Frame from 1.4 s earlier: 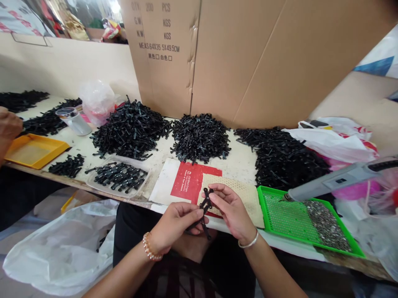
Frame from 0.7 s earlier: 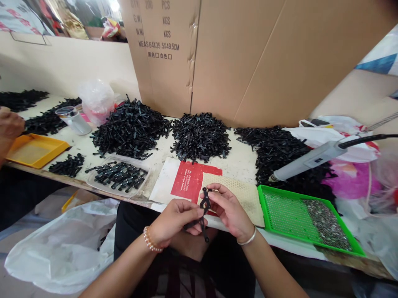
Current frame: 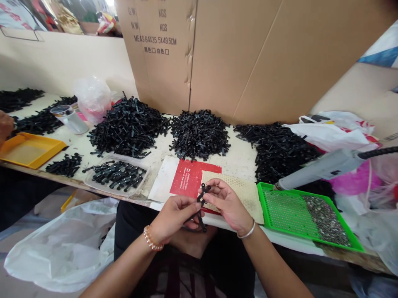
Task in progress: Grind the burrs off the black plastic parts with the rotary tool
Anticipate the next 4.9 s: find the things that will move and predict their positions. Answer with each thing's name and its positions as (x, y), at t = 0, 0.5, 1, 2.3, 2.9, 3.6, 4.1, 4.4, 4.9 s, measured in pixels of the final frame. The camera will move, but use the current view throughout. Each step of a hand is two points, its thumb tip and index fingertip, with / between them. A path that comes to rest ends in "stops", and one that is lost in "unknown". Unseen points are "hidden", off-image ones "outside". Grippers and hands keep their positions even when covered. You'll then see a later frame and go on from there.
black plastic part with arms: (201, 204) (200, 204) (193, 197) (248, 195) stops
grey corded rotary tool: (318, 170) (318, 170) (318, 170) (326, 165) (319, 164) (329, 165) (325, 164) (319, 165) (316, 165)
left hand: (205, 205)/(203, 214) (203, 204)/(202, 213) (195, 196)/(192, 195) (260, 199)/(249, 196) stops
right hand: (206, 197)/(208, 186) (204, 196)/(207, 186) (199, 203)/(198, 196) (287, 164)/(282, 165) (281, 165)/(278, 165) (293, 165)/(289, 162) (285, 162)/(277, 162) (282, 164)/(276, 163) (281, 164)/(275, 164)

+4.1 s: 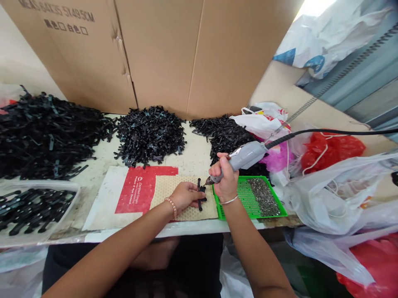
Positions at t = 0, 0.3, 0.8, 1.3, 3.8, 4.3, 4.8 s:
black plastic part with arms: (201, 193) (201, 193) (200, 193) (200, 194) outside outside outside
grey corded rotary tool: (239, 161) (237, 162) (236, 162) (229, 161) (219, 182) stops
left hand: (211, 195)/(202, 195) (211, 195)/(202, 195) (210, 196)/(202, 195) (210, 195)/(202, 195) outside outside outside
right hand: (222, 157)/(219, 157) (221, 158)/(218, 157) (221, 159)/(218, 158) (212, 161)/(211, 163) outside unknown

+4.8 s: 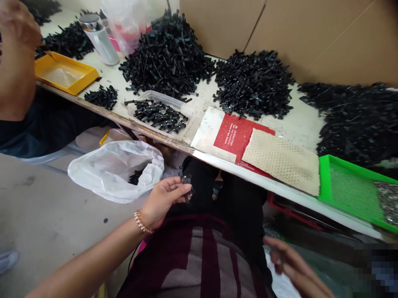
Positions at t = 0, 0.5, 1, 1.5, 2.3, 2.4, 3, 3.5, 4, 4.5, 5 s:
black plastic part with arms: (186, 184) (182, 183) (183, 183) (183, 182) (232, 182) (244, 181) (308, 154) (311, 161) (310, 162) (311, 162) (315, 161)
left hand: (191, 187)/(185, 185) (188, 186)/(184, 187) (189, 185)/(184, 185) (189, 185)/(184, 185) (240, 185)/(229, 181) (256, 184)/(244, 179) (326, 159)/(307, 156) (327, 166)/(311, 162) (323, 168)/(310, 163) (323, 168)/(311, 163) (325, 168)/(314, 162)
right hand: (271, 245)/(258, 232) (211, 230)/(207, 227) (210, 234)/(207, 227) (210, 231)/(202, 223) (238, 241)/(217, 230) (243, 245)/(220, 233) outside outside outside/(397, 135) outside/(388, 136) outside

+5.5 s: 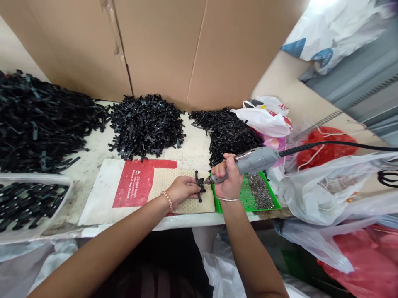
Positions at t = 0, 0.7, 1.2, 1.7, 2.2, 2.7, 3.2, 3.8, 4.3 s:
grey corded rotary tool: (246, 164) (237, 167) (237, 166) (234, 165) (227, 162) (223, 161) (253, 175) (256, 162) (235, 162)
right hand: (230, 157)/(227, 158) (226, 159)/(223, 159) (224, 160)/(221, 159) (218, 161)/(217, 160) (211, 161)/(210, 161) (207, 162)/(208, 165) (231, 160)/(227, 156) (267, 172)/(255, 156) (263, 173)/(240, 155)

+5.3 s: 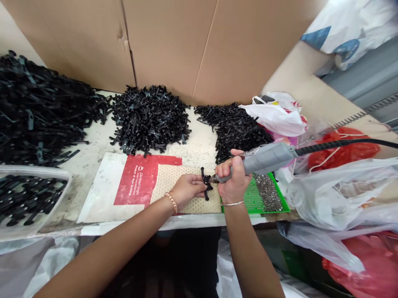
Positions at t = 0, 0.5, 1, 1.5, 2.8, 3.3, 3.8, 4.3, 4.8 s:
grey corded rotary tool: (255, 162) (253, 162) (250, 162) (252, 162) (255, 165) (261, 168) (268, 171) (275, 174) (263, 173)
right hand: (237, 156)/(233, 153) (234, 157)/(232, 155) (232, 157)/(230, 154) (233, 158)/(230, 156) (259, 151)/(247, 142) unknown

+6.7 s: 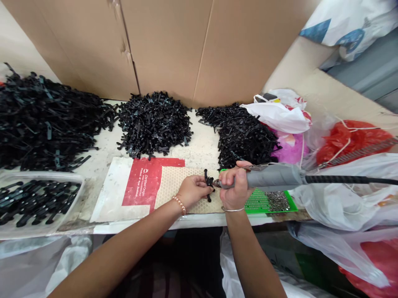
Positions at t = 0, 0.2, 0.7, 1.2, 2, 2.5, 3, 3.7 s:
grey corded rotary tool: (261, 177) (261, 177) (262, 176) (262, 177) (254, 178) (237, 161) (252, 164) (252, 166)
right hand: (241, 169)/(239, 166) (243, 169)/(240, 166) (243, 168)/(240, 165) (243, 169)/(240, 166) (229, 172)/(229, 168) (216, 163)/(216, 160) (230, 162)/(228, 160) (230, 163)/(228, 162)

